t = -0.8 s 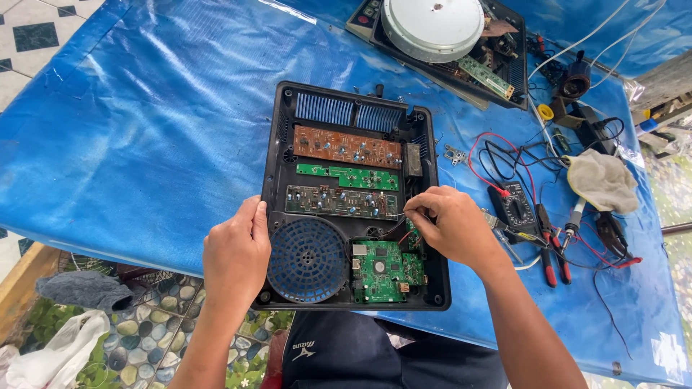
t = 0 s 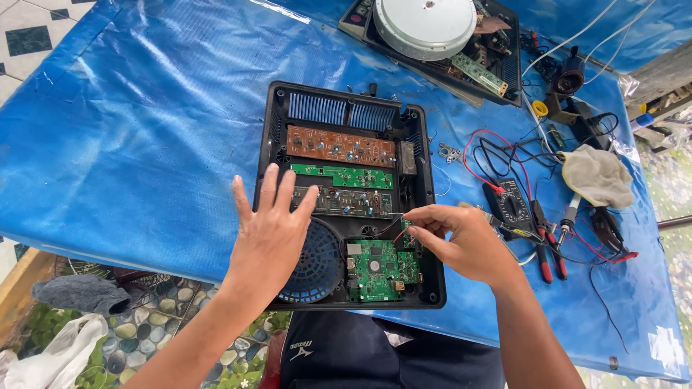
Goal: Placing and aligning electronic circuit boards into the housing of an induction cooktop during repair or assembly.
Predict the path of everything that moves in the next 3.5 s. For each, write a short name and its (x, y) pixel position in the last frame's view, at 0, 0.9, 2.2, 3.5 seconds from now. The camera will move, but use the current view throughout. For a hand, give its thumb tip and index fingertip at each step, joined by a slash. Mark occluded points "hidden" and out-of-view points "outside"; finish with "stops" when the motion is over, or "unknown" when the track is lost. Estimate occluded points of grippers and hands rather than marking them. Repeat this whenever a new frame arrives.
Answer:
left hand: (302, 220)/(313, 191) (295, 227)/(315, 197) (290, 228)/(316, 196) (285, 229)/(318, 197)
right hand: (416, 233)/(405, 216) (406, 229)/(396, 220) (402, 234)/(393, 227) (405, 232)/(396, 212)

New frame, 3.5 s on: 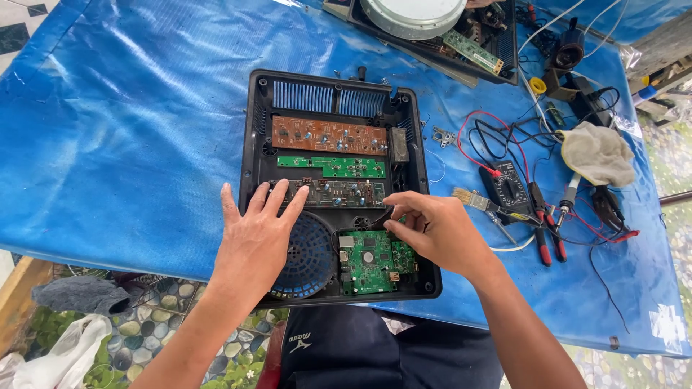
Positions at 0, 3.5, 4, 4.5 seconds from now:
right hand: (395, 225)/(385, 205) (571, 226)/(574, 216) (585, 215)/(580, 208) (549, 188)/(546, 181)

